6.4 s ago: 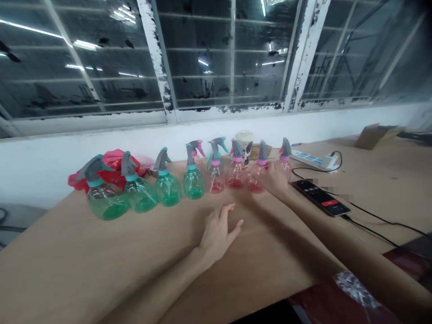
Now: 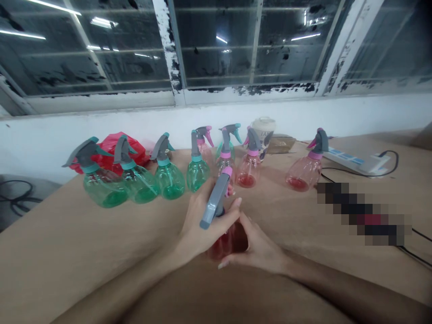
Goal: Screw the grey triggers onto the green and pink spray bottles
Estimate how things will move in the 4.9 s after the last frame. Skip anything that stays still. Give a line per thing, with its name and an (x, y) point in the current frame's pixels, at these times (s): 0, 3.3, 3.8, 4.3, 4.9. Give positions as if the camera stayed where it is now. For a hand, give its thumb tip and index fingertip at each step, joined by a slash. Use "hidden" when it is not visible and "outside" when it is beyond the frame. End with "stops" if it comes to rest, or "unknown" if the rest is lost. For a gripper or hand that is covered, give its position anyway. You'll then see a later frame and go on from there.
pink spray bottle with grey trigger: (221, 225) (278, 164) stops
pink spray bottle with grey trigger: (307, 167) (325, 208) (234, 222) (226, 220) (226, 221)
right hand: (221, 268)/(223, 214) (307, 212)/(315, 195) (216, 247)/(226, 211) (213, 257)/(223, 207) (215, 257)/(222, 206)

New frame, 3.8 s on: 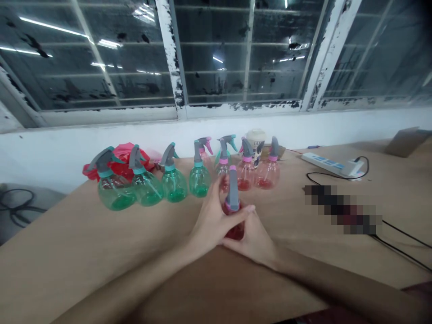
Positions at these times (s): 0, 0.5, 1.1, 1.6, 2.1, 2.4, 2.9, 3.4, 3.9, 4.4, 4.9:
left hand: (251, 207)/(229, 176) (232, 197)/(233, 184) (233, 197)/(233, 193) (237, 196)/(233, 191) (235, 196)/(234, 196) (237, 194)/(234, 191) (238, 195)/(235, 191) (237, 193)/(235, 190) (237, 195)/(236, 189) (238, 193)/(233, 191) (238, 195)/(234, 187)
right hand: (218, 238)/(226, 208) (215, 249)/(223, 206) (217, 249)/(222, 205) (219, 249)/(224, 207) (219, 251)/(224, 206) (220, 249)/(226, 206) stops

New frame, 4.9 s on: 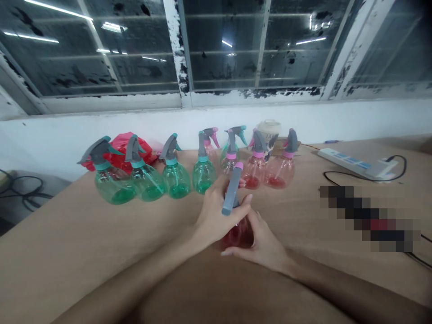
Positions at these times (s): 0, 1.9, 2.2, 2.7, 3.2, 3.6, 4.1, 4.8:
pink spray bottle with grey trigger: (236, 220) (312, 174) (312, 172) stops
green spray bottle with grey trigger: (111, 178) (111, 178) (108, 180) (143, 206) (184, 237) (227, 226) (226, 228) (228, 230)
left hand: (247, 197)/(242, 188) (164, 202)/(163, 202) (103, 180)/(87, 180) unknown
right hand: (224, 253)/(231, 207) (302, 180)/(315, 174) unknown

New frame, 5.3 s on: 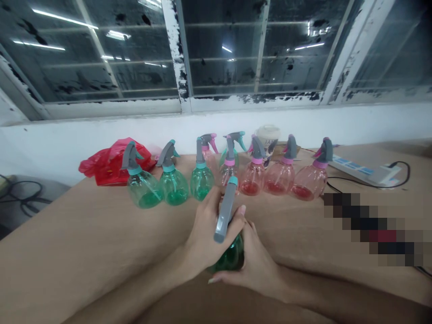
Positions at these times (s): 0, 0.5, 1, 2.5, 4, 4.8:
green spray bottle with grey trigger: (227, 239) (226, 242) (228, 240) (229, 235) (228, 236) (154, 238)
left hand: (241, 207)/(238, 199) (242, 208)/(236, 209) (250, 217)/(243, 198) (245, 211)/(239, 201) (243, 211)/(236, 201) (171, 228)/(158, 214)
right hand: (210, 282)/(224, 220) (209, 284)/(224, 220) (211, 280)/(217, 227) (212, 274)/(223, 217) (213, 273)/(223, 219) (214, 269)/(223, 217)

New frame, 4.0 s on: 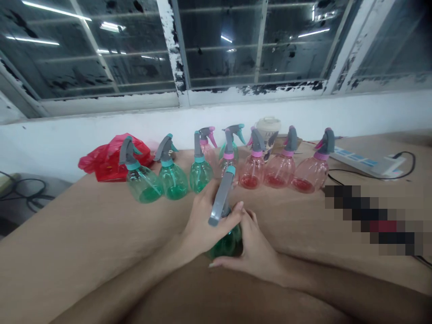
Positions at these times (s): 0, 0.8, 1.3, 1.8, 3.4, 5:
green spray bottle with grey trigger: (225, 229) (156, 227) (85, 205) (106, 187) (104, 184) (104, 184)
green spray bottle with grey trigger: (140, 177) (140, 177) (140, 177) (140, 177) hidden (222, 223)
left hand: (241, 204)/(234, 195) (170, 222)/(157, 209) (98, 197)/(89, 195) (107, 183)/(89, 177) unknown
right hand: (212, 264)/(222, 213) (213, 261)/(222, 211) (216, 262)/(221, 221) (214, 265)/(215, 233) (213, 268)/(215, 221) (210, 263)/(220, 209)

